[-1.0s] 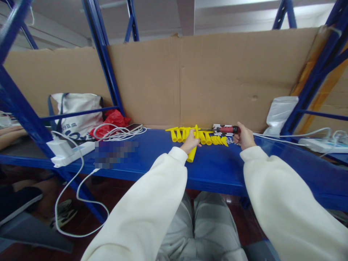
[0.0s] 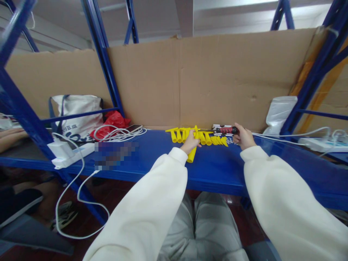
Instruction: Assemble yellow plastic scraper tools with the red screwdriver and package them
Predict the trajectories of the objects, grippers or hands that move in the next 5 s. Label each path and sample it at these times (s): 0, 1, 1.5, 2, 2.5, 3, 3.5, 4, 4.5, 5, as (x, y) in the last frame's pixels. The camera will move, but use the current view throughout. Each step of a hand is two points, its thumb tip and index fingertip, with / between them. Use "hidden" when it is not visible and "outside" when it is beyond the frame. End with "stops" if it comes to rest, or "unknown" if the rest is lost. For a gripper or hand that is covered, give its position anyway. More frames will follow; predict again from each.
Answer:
red and black screwdriver: (225, 130) (219, 137) (216, 140) (209, 147) stops
yellow T-shaped scraper handle: (194, 144) (193, 144) (195, 144) (200, 144) (202, 145) (202, 146) (203, 146) (198, 144) stops
left hand: (200, 141)/(199, 131) (200, 139)/(198, 129) (201, 140)/(201, 129) (208, 142)/(208, 130) (211, 144)/(212, 131) (210, 146)/(212, 132) (209, 145)/(210, 132) (205, 140)/(204, 128) stops

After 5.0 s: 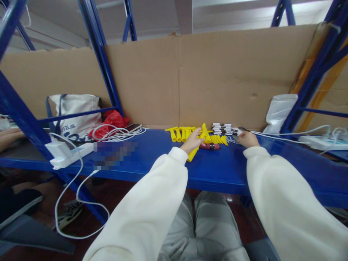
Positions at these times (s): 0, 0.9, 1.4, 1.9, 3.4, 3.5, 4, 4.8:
yellow T-shaped scraper handle: (197, 143) (202, 142) (215, 141) (226, 139) (198, 142) (199, 142) stops
small yellow clamp plate: hidden (210, 129) (222, 129) (233, 130) (225, 140) stops
metal scraper blade: hidden hidden hidden hidden hidden (205, 125) (208, 127) (217, 134)
left hand: (204, 140)/(203, 127) (210, 136)/(209, 126) unknown

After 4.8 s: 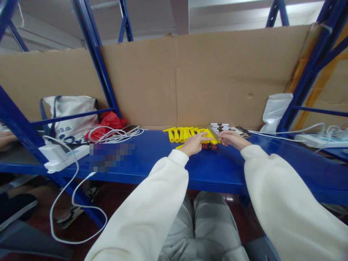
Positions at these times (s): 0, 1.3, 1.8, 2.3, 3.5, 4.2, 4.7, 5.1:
yellow T-shaped scraper handle: (198, 141) (200, 142) (200, 143) (200, 143) (205, 143) stops
small yellow clamp plate: (222, 140) (222, 140) (222, 140) (222, 140) (220, 128) (221, 139) stops
metal scraper blade: (214, 134) hidden (237, 139) hidden hidden hidden hidden hidden

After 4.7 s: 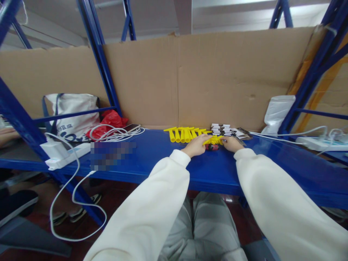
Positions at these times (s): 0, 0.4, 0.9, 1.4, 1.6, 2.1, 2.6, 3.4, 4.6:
yellow T-shaped scraper handle: (206, 142) (206, 142) (207, 141) (217, 135) (217, 134) (182, 130) (180, 133) stops
left hand: (202, 144)/(214, 137) (202, 144)/(213, 136) (204, 144)/(213, 134) (208, 144)/(213, 134) (207, 142)/(212, 133) (183, 131)/(185, 126) (182, 136)/(184, 132) (175, 136)/(175, 133) (140, 134)/(130, 130)
right hand: (222, 141)/(218, 140) (220, 138)/(216, 137) (211, 137)/(209, 134) unknown

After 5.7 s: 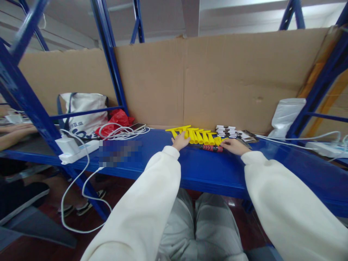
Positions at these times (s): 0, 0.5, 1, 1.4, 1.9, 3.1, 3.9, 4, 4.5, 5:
yellow T-shaped scraper handle: (185, 133) (185, 133) (182, 129) (202, 133) (211, 136) (199, 143) stops
left hand: (188, 138)/(187, 132) (185, 138)/(189, 135) (180, 132)/(182, 129) (193, 134)/(192, 131) (205, 141)/(207, 135) (208, 140)/(207, 138) (210, 143)/(209, 140) stops
right hand: (220, 144)/(219, 147) (220, 143)/(220, 147) (220, 143)/(220, 147) (220, 140)/(220, 133) (225, 134)/(222, 130) (231, 133)/(228, 132) (237, 140)/(248, 139) (236, 140)/(247, 139) (236, 140)/(245, 139) (228, 133)/(232, 133)

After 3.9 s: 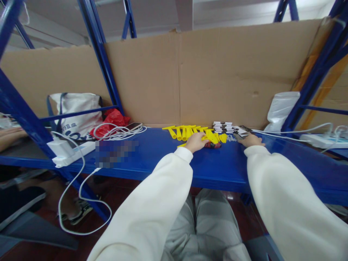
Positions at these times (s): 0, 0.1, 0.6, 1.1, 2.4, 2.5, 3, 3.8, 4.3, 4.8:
metal scraper blade: (239, 138) (239, 138) (238, 137) (235, 133) (212, 133) (211, 133) (214, 135) stops
left hand: (207, 140)/(206, 137) (207, 140)/(206, 137) (207, 140)/(206, 137) (207, 140)/(206, 137) (206, 139)/(205, 136) (206, 139)/(206, 136) (207, 139)/(209, 129) (207, 139)/(212, 133) stops
right hand: (233, 136)/(244, 135) (233, 136)/(244, 135) (233, 135)/(241, 134) (224, 129)/(228, 129) (210, 137)/(216, 141) (210, 138)/(217, 141) (211, 138)/(216, 141) (225, 139)/(227, 141) stops

